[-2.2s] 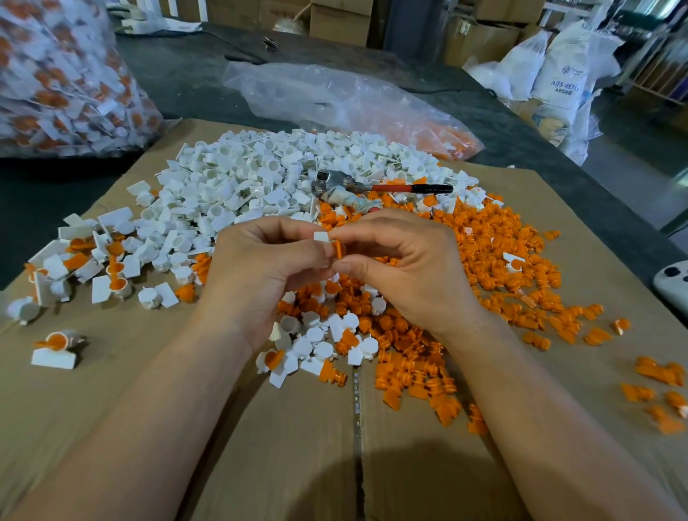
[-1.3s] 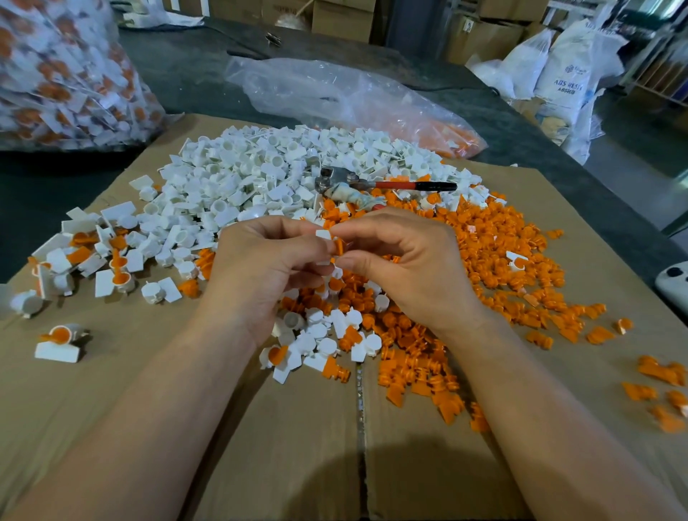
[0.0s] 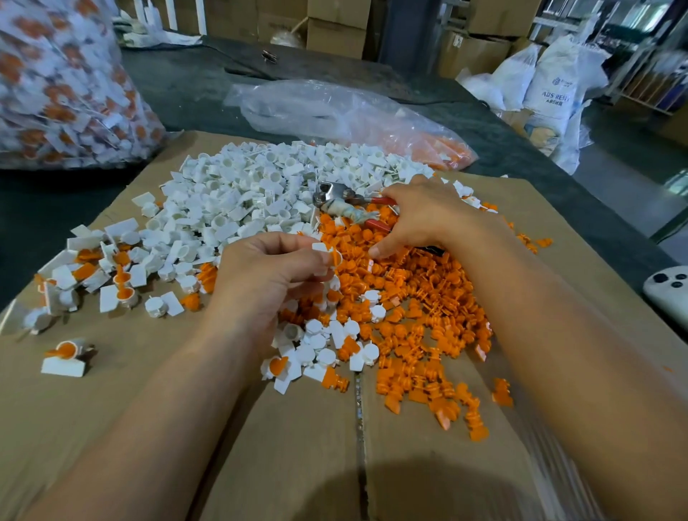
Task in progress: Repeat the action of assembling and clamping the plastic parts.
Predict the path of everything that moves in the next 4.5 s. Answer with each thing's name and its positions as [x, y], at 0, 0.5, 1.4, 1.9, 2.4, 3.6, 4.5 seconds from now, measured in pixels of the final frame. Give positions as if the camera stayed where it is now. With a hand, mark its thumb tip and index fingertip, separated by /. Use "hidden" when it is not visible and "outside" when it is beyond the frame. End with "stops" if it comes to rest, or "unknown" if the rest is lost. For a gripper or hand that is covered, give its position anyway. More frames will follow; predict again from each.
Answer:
red-handled pliers: [357, 207] [402, 173] [368, 252] [364, 257] [362, 260] [357, 259] [379, 220]
white and orange plastic assembly: [327, 252] [324, 236] [309, 221] [309, 222] [305, 223] [303, 226] [311, 227]
left hand: [334, 259]/[331, 252] [331, 242]/[321, 237] [316, 231]/[303, 219] [316, 232]/[306, 220] [313, 234]/[303, 222] [314, 233]/[303, 225] [303, 226]/[302, 224]
right hand: [366, 252]/[380, 186] [404, 207]/[418, 181] [371, 291]/[384, 239] [366, 300]/[380, 258] [363, 301]/[374, 268] [357, 302]/[386, 292] [361, 250]/[408, 211]

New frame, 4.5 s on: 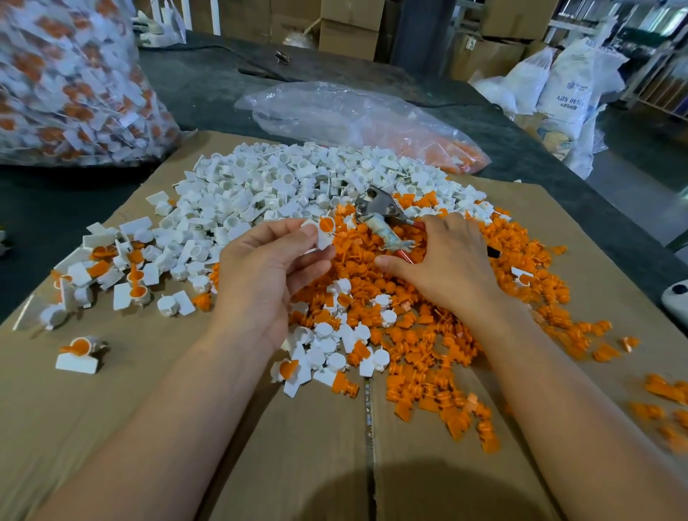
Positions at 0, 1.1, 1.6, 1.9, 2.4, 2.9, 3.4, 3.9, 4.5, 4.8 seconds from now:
white plastic part: hidden hidden hidden [294, 251] [304, 256] [309, 245] [322, 236] [346, 256] [346, 251] [348, 248]
orange plastic part: hidden hidden hidden hidden hidden hidden hidden [387, 242] [364, 252] [363, 248]
left hand: [316, 229]/[314, 227] [184, 214]/[190, 201] [283, 260]/[297, 243] [304, 255]/[306, 227] [319, 256]/[317, 231] [300, 243]/[307, 221] [315, 238]/[326, 216] [350, 264]/[357, 241] [359, 268]/[355, 242] [361, 268]/[355, 240]
right hand: [372, 253]/[420, 215] [375, 254]/[416, 212] [384, 241]/[387, 229] [354, 264]/[351, 259] [370, 250]/[367, 253] [356, 275]/[351, 263] [360, 265]/[354, 267] [388, 235]/[379, 231] [365, 244]/[373, 241] [362, 247]/[360, 223]

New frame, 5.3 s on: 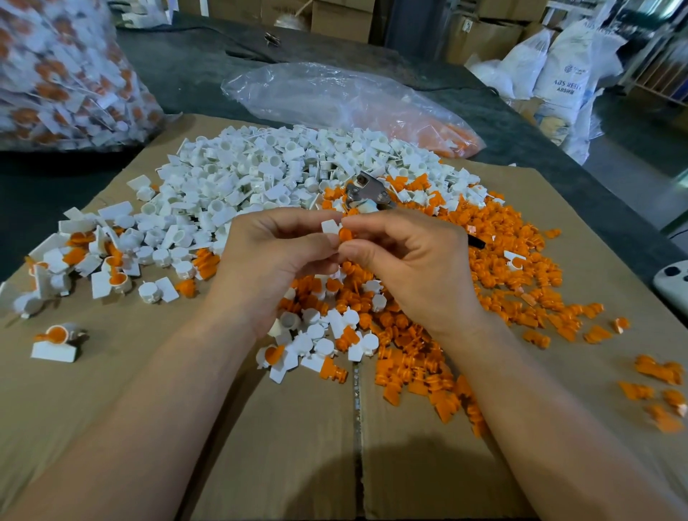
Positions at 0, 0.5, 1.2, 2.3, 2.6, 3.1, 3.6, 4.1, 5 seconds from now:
white plastic part: [331, 229] [333, 234] [338, 245] [339, 233] [338, 235] [331, 229] [332, 241] [330, 247] [332, 237]
left hand: [341, 240]/[350, 214] [342, 248]/[350, 232] [344, 258]/[358, 245] [353, 249]/[354, 225] [356, 241]/[357, 222] [340, 235]/[341, 222] [341, 259]/[338, 250] [335, 259]/[332, 247] [348, 251]/[344, 244]
right hand: [342, 240]/[342, 207] [345, 240]/[343, 210] [347, 247]/[350, 210] [354, 236]/[358, 245] [355, 242]/[357, 253] [344, 247]/[347, 242] [343, 252]/[336, 223] [346, 252]/[335, 210] [342, 254]/[337, 216]

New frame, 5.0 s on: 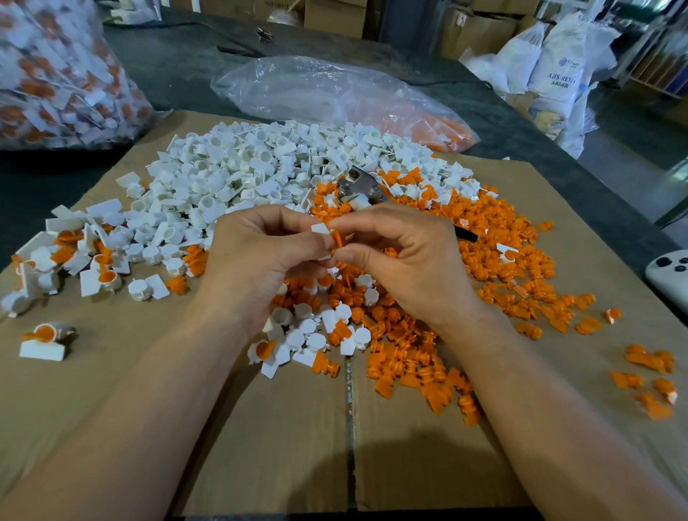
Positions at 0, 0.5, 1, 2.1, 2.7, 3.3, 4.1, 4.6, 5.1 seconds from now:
red-handled pliers: [368, 189] [368, 189] [368, 189] [376, 215] [382, 183] [417, 175] [347, 218] [344, 219] [342, 223]
white plastic part: [321, 231] [322, 228] [322, 232] [313, 231] [309, 225] [291, 201] [277, 186] stops
orange plastic part: [337, 237] [338, 237] [339, 241] [328, 236] [323, 229] [307, 202] [292, 186] [293, 189] [291, 193]
left hand: [338, 245]/[334, 238] [341, 244]/[336, 237] [335, 245]/[332, 238] [328, 240]/[316, 231] [325, 238]/[312, 225] [306, 211]/[297, 200] [294, 199]/[290, 190] [294, 199]/[288, 188] [294, 204]/[295, 193]
right hand: [332, 247]/[327, 210] [334, 249]/[337, 187] [331, 251]/[328, 201] [366, 257]/[407, 189] [388, 216]/[409, 177] [417, 218]/[434, 224] [358, 256]/[358, 203] [359, 259]/[369, 242] [353, 266]/[374, 255]

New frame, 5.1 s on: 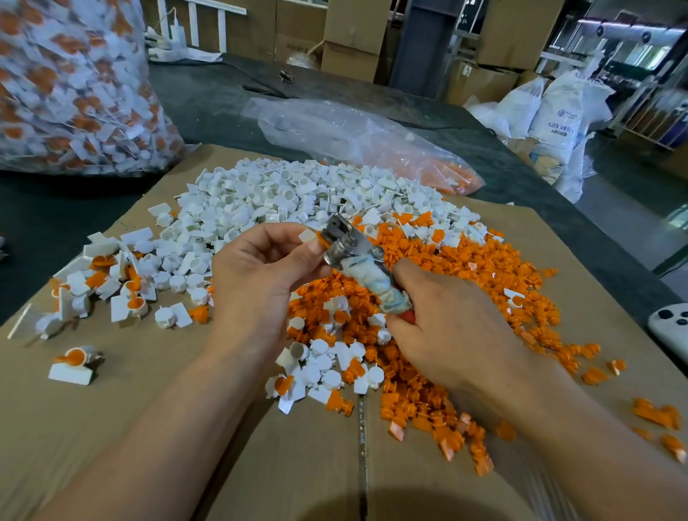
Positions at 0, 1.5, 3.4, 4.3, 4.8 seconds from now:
red-handled pliers: [369, 270] [418, 246] [414, 260] [410, 245] [410, 245]
white plastic part: [308, 236] [335, 262] [143, 239] stops
orange plastic part: [323, 240] [344, 258] [133, 246] stops
white plastic part: hidden hidden hidden [301, 236] [341, 256]
left hand: [323, 248]/[325, 239] [332, 255]/[335, 247] [190, 224]/[197, 222] [302, 234]/[303, 221] [343, 272]/[343, 239]
right hand: [371, 307]/[393, 298] [397, 269]/[438, 248] [395, 276]/[427, 243] [390, 294]/[388, 295] [382, 309]/[370, 300]

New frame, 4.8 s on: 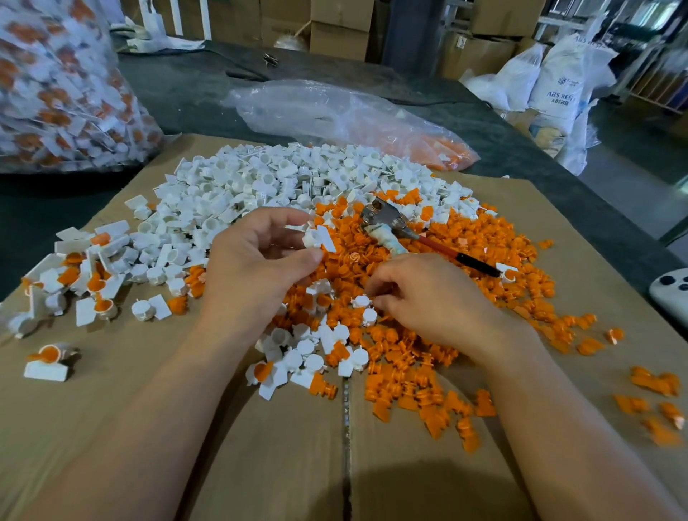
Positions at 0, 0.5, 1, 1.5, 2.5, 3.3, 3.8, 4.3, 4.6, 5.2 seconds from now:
white plastic part: [316, 237] [317, 247] [339, 280] [335, 254] [334, 253] [332, 254] [331, 255] [332, 258] [330, 261] [326, 256]
orange plastic part: hidden [383, 253] [370, 250] [355, 246] [345, 255] [348, 259] [346, 258] [346, 261] stops
left hand: [321, 254]/[316, 219] [312, 249]/[326, 231] [345, 272]/[334, 254] [340, 259]/[339, 261] [343, 268]/[335, 265] [341, 267]/[332, 264] [340, 270]/[329, 266] [343, 275]/[331, 266] [341, 275]/[330, 270] [342, 271]/[335, 258]
right hand: [366, 291]/[354, 282] [376, 251]/[366, 241] [335, 267]/[316, 245] [339, 257]/[340, 232] [345, 252]/[344, 240] [342, 263]/[343, 240] [343, 262]/[342, 231] [342, 266]/[343, 234] [340, 270]/[341, 236] [337, 269]/[338, 225]

